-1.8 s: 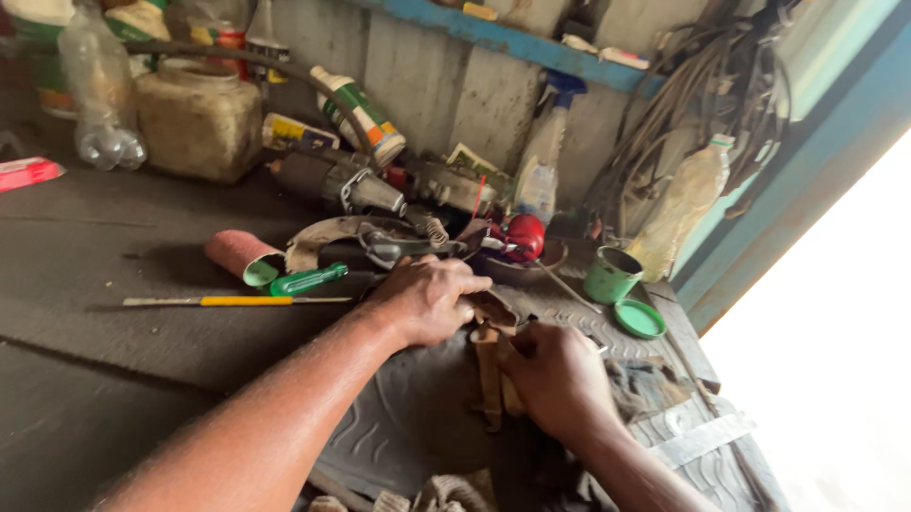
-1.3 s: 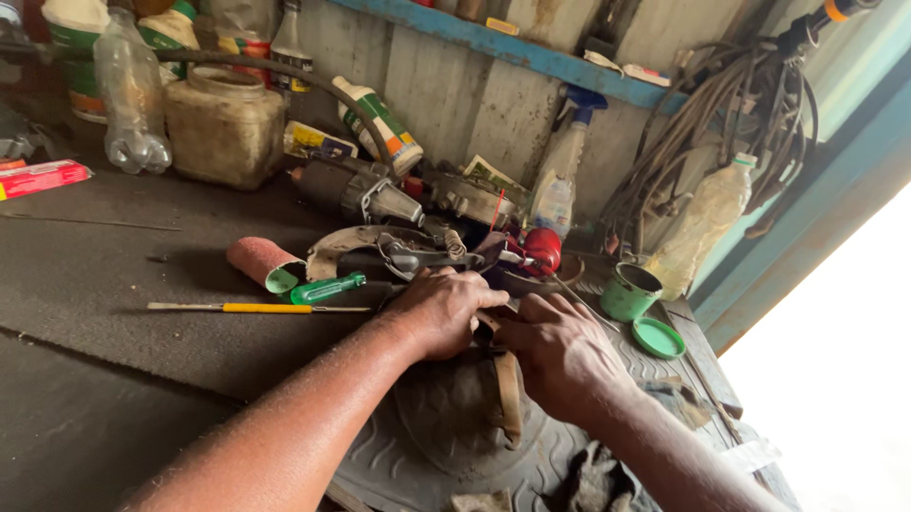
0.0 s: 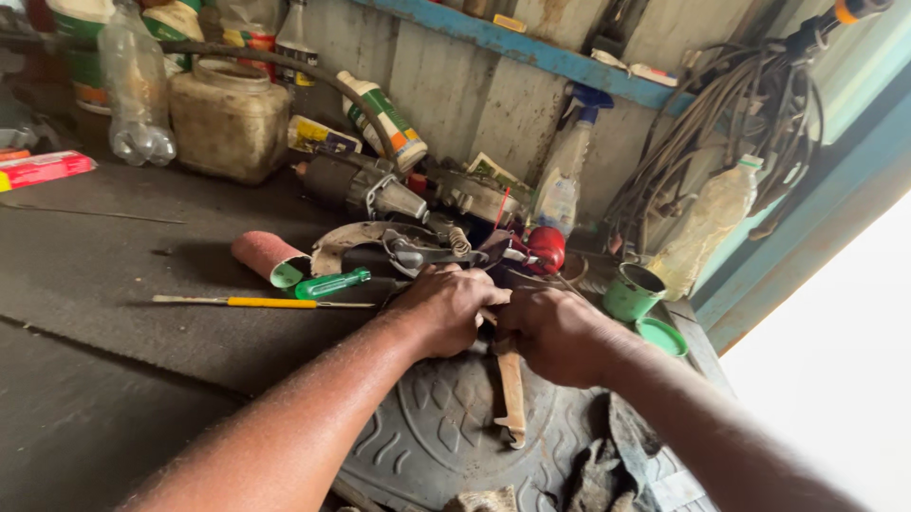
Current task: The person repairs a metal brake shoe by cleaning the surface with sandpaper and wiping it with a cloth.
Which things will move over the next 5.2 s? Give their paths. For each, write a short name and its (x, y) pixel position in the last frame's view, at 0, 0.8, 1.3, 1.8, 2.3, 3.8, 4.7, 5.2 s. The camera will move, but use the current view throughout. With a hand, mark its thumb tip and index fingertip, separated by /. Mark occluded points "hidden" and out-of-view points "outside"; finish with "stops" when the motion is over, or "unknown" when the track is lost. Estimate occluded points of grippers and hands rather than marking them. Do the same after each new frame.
rusty curved brake shoe with lever: (495, 327) (500, 352) (511, 333) (502, 331) (517, 333) (478, 303) (417, 285) (419, 284)
folded tan sandpaper piece: (491, 314) (498, 372) (526, 388) (554, 403) (583, 419) (624, 338) (588, 346) (563, 338)
left hand: (468, 320)/(507, 308) (471, 320)/(496, 311) (474, 318)/(504, 300) (505, 365)/(511, 298) (509, 365)/(509, 297) (525, 353)/(517, 333) (497, 369)/(472, 357) (502, 362)/(479, 353)
right hand: (512, 341)/(499, 344) (506, 364)/(491, 368) (566, 404)/(555, 406) (552, 392)/(527, 404) (578, 403)/(572, 410) (610, 352)/(611, 354) (593, 359)/(597, 340) (575, 359)/(567, 338)

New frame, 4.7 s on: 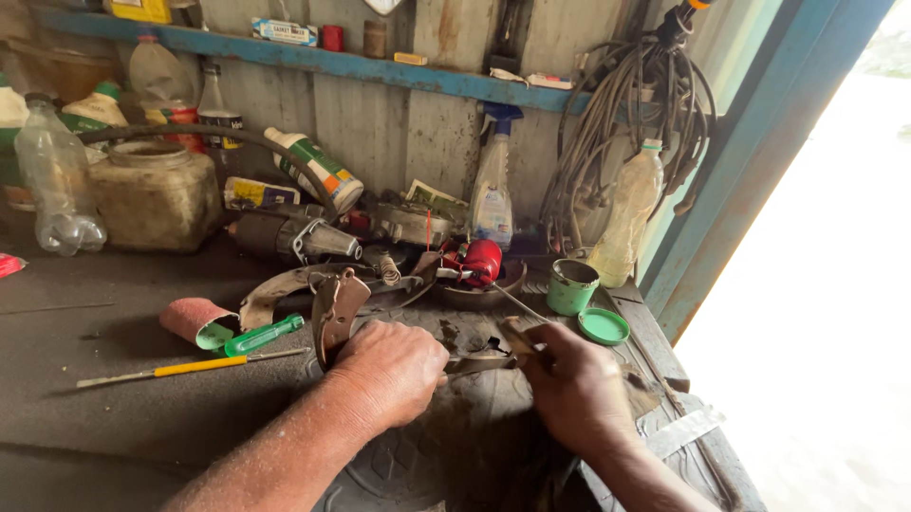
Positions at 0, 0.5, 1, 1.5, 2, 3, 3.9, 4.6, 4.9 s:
rusty curved brake shoe with lever: (346, 320) (348, 319) (345, 319) (345, 315) (344, 318) (340, 320) (369, 372) (380, 375) (386, 380)
folded tan sandpaper piece: (521, 347) (490, 345) (469, 361) (495, 350) (459, 353) (459, 347) (483, 343) (480, 346) (425, 355)
left hand: (437, 387)/(413, 380) (441, 379)/(418, 374) (428, 379)/(417, 376) (435, 379)/(416, 376) (441, 376)/(430, 364) (438, 379)/(421, 372) (376, 249)/(375, 244) (380, 222)/(386, 277) (410, 222)/(396, 281)
right hand: (527, 359)/(530, 340) (504, 364)/(494, 344) (478, 369)/(476, 352) (498, 350)/(502, 350) (470, 371)/(472, 365) (480, 383)/(459, 360) (503, 378)/(485, 345) (501, 379)/(483, 344) (454, 398)/(430, 365)

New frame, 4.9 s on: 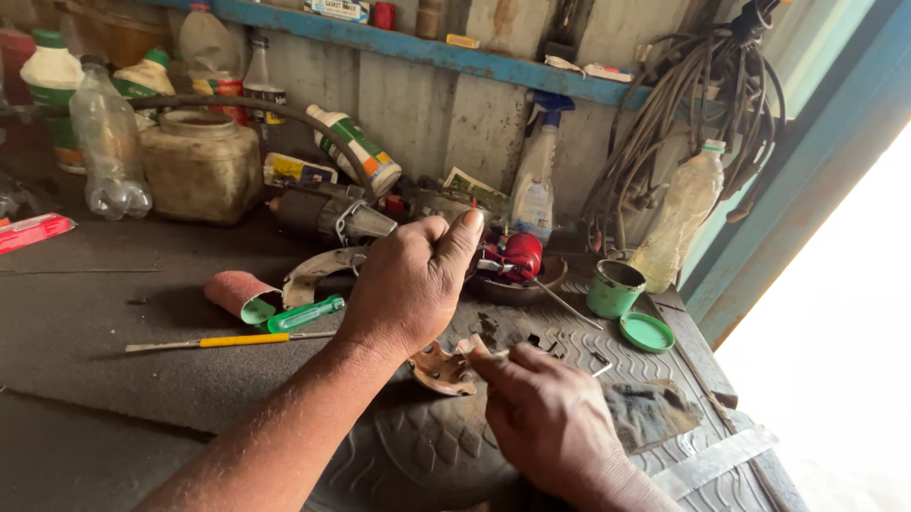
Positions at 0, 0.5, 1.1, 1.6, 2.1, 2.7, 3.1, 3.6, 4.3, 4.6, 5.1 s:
rusty curved brake shoe with lever: (440, 370) (439, 371) (445, 370) (446, 373) (447, 374) (449, 377) (443, 374) (429, 370) (408, 364) stops
folded tan sandpaper piece: (471, 347) (517, 339) (486, 344) (522, 338) (519, 342) (506, 350) (538, 349) (584, 318) (543, 342) (527, 350) (492, 357)
left hand: (475, 210)/(451, 270) (481, 214)/(452, 264) (483, 216)/(453, 268) (488, 220)/(453, 271) (490, 224)/(451, 274) (493, 226)/(455, 275) (481, 231)/(454, 271) (464, 213)/(440, 249) (383, 247)/(383, 262) (384, 251)/(386, 270) (388, 250)/(391, 268)
right hand: (499, 393)/(477, 358) (527, 365)/(518, 354) (503, 395)/(481, 355) (543, 373)/(523, 337) (537, 377)/(523, 346) (524, 371)/(518, 351) (547, 358)/(541, 340) (586, 332)/(587, 326) (562, 349)/(559, 342) (537, 377)/(518, 350) (514, 402)/(493, 375)

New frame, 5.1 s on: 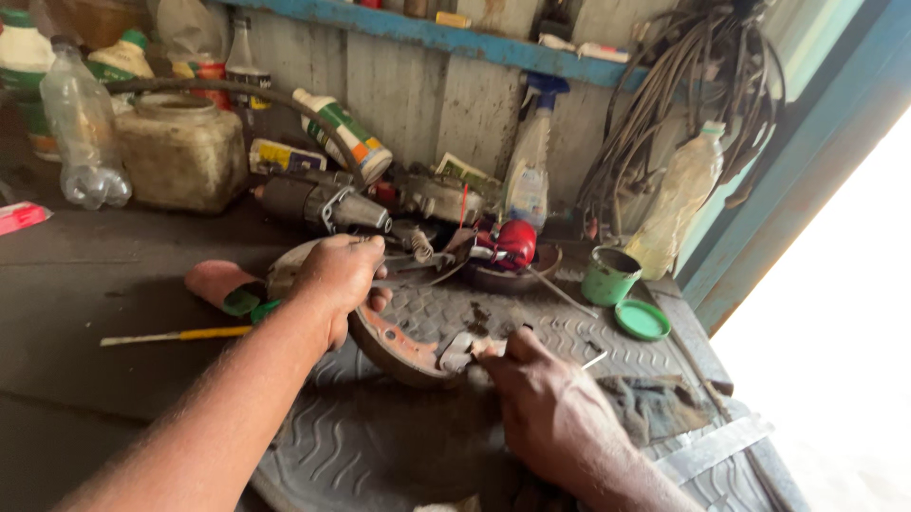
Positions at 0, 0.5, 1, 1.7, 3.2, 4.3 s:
folded tan sandpaper piece: (488, 350) (521, 343) (521, 342) (585, 316) (505, 358) (497, 363)
right hand: (510, 396)/(489, 368) (540, 369)/(509, 342) (544, 371)/(515, 346) (587, 322)/(578, 305) (497, 333)/(502, 320) (496, 330)/(509, 327)

